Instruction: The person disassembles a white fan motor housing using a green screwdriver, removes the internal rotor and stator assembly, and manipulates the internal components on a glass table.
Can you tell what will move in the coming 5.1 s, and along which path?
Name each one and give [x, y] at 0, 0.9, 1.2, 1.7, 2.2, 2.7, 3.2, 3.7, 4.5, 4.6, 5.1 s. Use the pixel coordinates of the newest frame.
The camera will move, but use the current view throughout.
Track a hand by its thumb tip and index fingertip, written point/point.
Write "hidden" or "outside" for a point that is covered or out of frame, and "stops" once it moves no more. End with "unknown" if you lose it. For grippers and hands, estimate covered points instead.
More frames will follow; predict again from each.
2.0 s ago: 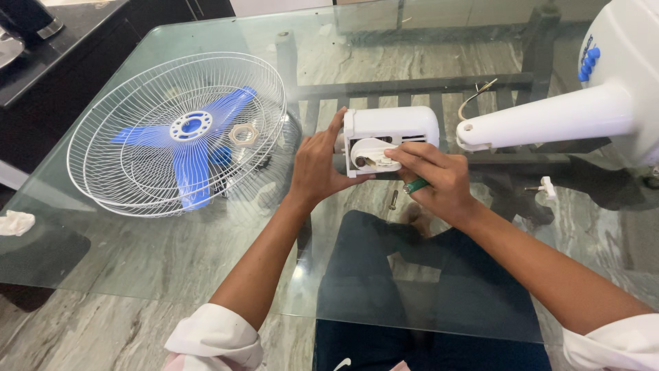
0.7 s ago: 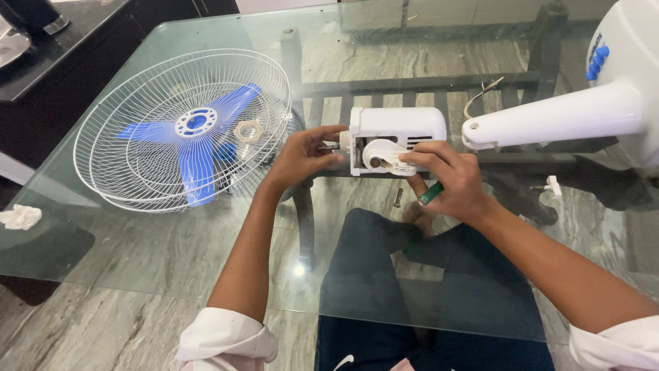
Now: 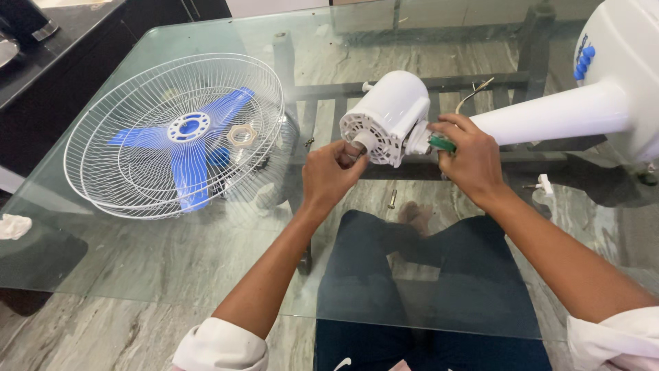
white fan motor housing: [389, 118] [394, 121] [388, 122] [385, 123] [384, 122] [383, 123] [385, 122] [391, 136] [378, 150] [372, 152] [370, 153]
green screwdriver: [444, 144] [426, 166] [429, 163] [431, 161] [428, 163] [424, 183] [383, 189] [401, 196] [392, 116] [380, 111] [380, 111]
left hand: [366, 158]/[356, 157] [371, 161]/[366, 154] [375, 163]/[371, 162] [389, 174]/[382, 172] [398, 175]/[384, 169] [367, 152]/[339, 109] [369, 144]/[351, 107] [382, 157]/[363, 104] [396, 175]/[339, 106] [383, 163]/[337, 108] [381, 163]/[342, 111]
right hand: [442, 148]/[430, 126] [396, 176]/[416, 126] [405, 161]/[416, 119] [411, 161]/[419, 121] [414, 169]/[422, 122] [388, 182]/[412, 144] [393, 181]/[373, 167] [397, 180]/[389, 169] [374, 127]/[374, 121] [361, 123]/[358, 116] [363, 121]/[361, 117]

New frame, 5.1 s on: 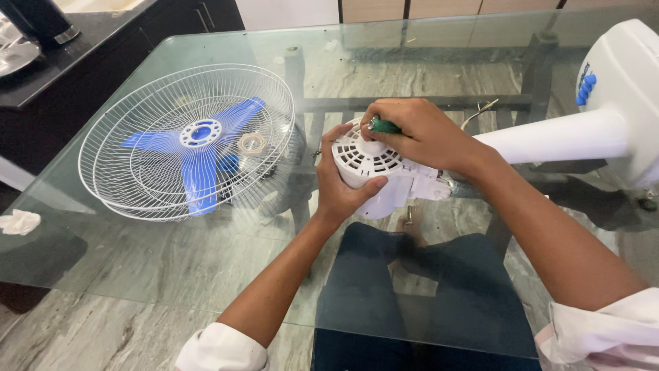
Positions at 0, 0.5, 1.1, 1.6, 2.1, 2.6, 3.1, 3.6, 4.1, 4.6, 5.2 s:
white fan motor housing: [376, 167] [375, 166] [374, 167] [368, 154] [369, 155] [366, 152] [366, 156] [364, 155] [369, 161] [370, 160] [375, 162]
green screwdriver: [387, 127] [406, 113] [398, 115] [402, 129] [408, 139] [400, 149] [398, 153] [405, 159] [404, 158] [403, 158] [400, 124]
left hand: [386, 178]/[349, 125] [386, 179]/[349, 125] [383, 182]/[350, 127] [389, 196]/[339, 121] [390, 206]/[334, 122] [387, 190]/[336, 126] [385, 192]/[342, 144] [383, 194]/[338, 144] [382, 200]/[343, 148] [383, 201]/[344, 144] [385, 188]/[347, 118]
right hand: [370, 136]/[368, 132] [368, 129]/[374, 122] [361, 117]/[367, 116] [362, 137]/[359, 130] [367, 153]/[360, 141] [397, 157]/[362, 150] [390, 165]/[360, 158] [391, 170]/[363, 159] [401, 165]/[365, 157] [398, 166]/[365, 155] [366, 134]/[365, 123]

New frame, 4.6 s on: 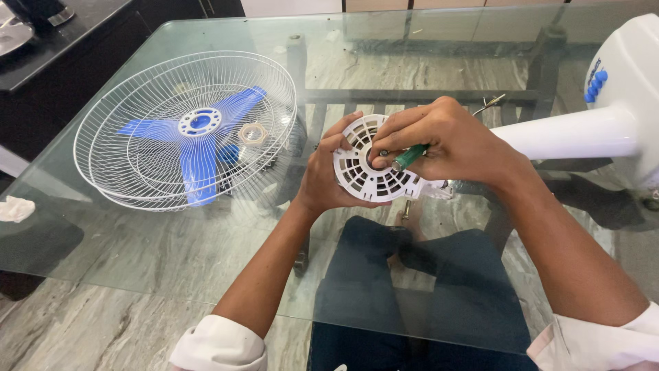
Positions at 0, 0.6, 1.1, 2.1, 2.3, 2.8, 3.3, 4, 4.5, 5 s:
white fan motor housing: [377, 159] [383, 161] [386, 160] [385, 160] [385, 161] [386, 160] [391, 161] stops
green screwdriver: [411, 157] [409, 122] [420, 106] [421, 105] [420, 107] [424, 103] [449, 92] [411, 138] [407, 133] [444, 101]
small metal screw: hidden hidden hidden hidden hidden hidden [316, 123] [366, 133] [367, 136] hidden
left hand: [389, 201]/[350, 141] [391, 187]/[354, 114] [392, 179]/[354, 118] [318, 151]/[312, 150] [318, 151]/[314, 148] [317, 154]/[311, 156] [318, 129]/[317, 116] [364, 147]/[360, 131] [365, 145]/[366, 131] [394, 170]/[354, 93]
right hand: [405, 165]/[372, 154] [373, 131]/[373, 119] [384, 119]/[389, 99] [402, 108]/[402, 104] [401, 107]/[405, 108] [400, 102]/[409, 106] [439, 101]/[428, 97] [394, 149]/[374, 130] [367, 146]/[369, 136] [407, 94]/[413, 87]

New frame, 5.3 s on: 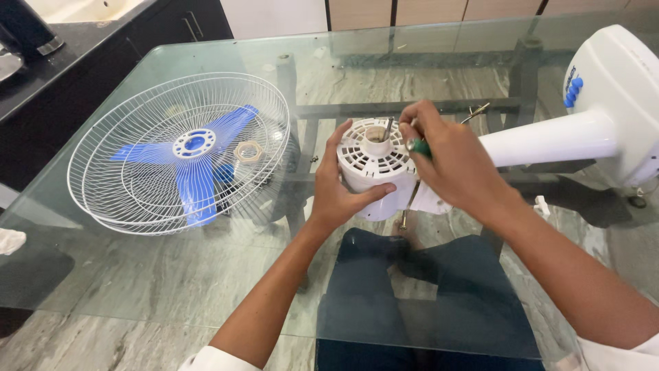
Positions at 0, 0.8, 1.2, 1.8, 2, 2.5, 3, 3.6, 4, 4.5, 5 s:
white fan motor housing: [380, 169] [385, 170] [382, 162] [383, 146] [383, 148] [383, 148] [386, 143] [386, 144] [385, 142] [390, 139] [391, 142]
green screwdriver: [420, 147] [431, 189] [443, 145] [443, 138] [442, 138] [438, 139] [434, 139] [434, 143] [430, 140] [438, 164] [437, 172]
small metal screw: hidden [413, 152] [419, 116] [418, 108] [415, 108] [411, 110] [409, 110] [409, 113] [399, 117] hidden hidden
left hand: [394, 189]/[350, 120] [391, 127]/[393, 118] [392, 123]/[395, 127] [396, 138]/[399, 142] [395, 139]/[396, 139] [399, 137]/[400, 137] [398, 137]/[399, 134] [397, 132]/[393, 133] [388, 115]/[387, 121] [399, 121]/[398, 122] [400, 123]/[398, 126]
right hand: [412, 143]/[410, 121] [417, 158]/[419, 150] [419, 118]/[423, 110] [419, 111]/[420, 105] [417, 112]/[419, 104] [412, 115]/[414, 104] [410, 114]/[413, 105] [410, 118]/[414, 105] [406, 137]/[405, 106] [438, 159]/[413, 144] [443, 168]/[412, 145]

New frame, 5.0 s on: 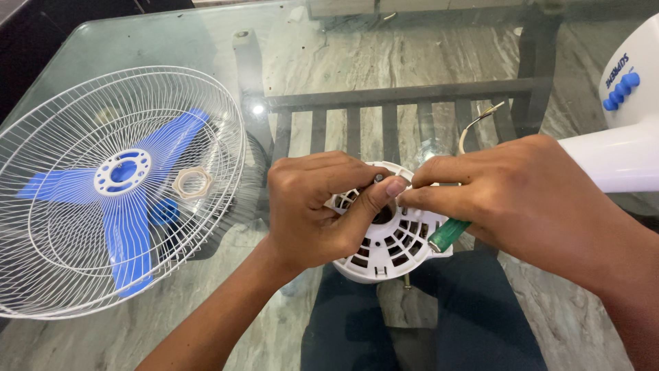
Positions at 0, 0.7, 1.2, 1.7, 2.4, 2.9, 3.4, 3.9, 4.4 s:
green screwdriver: [450, 233] [461, 241] [467, 228] [466, 226] [467, 215] [461, 215] [454, 211] [449, 207] [456, 204]
left hand: [397, 180]/[393, 181] [400, 180]/[395, 179] [400, 177]/[395, 174] [405, 181]/[400, 179] stops
right hand: [458, 224]/[414, 193] [461, 229]/[402, 208] [437, 227]/[419, 204] [435, 228]/[412, 201] [426, 238]/[409, 195] [434, 242]/[418, 198] [432, 230]/[406, 191] [433, 228]/[415, 205] [436, 237]/[426, 208]

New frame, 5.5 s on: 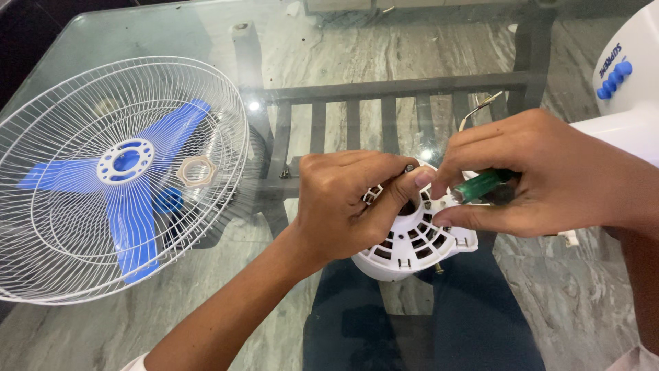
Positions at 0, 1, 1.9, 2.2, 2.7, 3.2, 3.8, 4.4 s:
green screwdriver: [482, 185] [503, 144] [475, 143] [480, 140] [480, 149] [483, 156] [476, 151] [467, 143]
left hand: [425, 173]/[420, 173] [413, 156]/[407, 160] [420, 164]/[413, 166] [420, 164]/[413, 164] [421, 166]/[417, 167] stops
right hand: [449, 227]/[435, 196] [492, 158]/[475, 157] [462, 159]/[461, 142] [465, 150]/[465, 132] [467, 164]/[462, 149] [467, 169]/[461, 164] [437, 152]/[479, 164] [501, 116]/[461, 85]

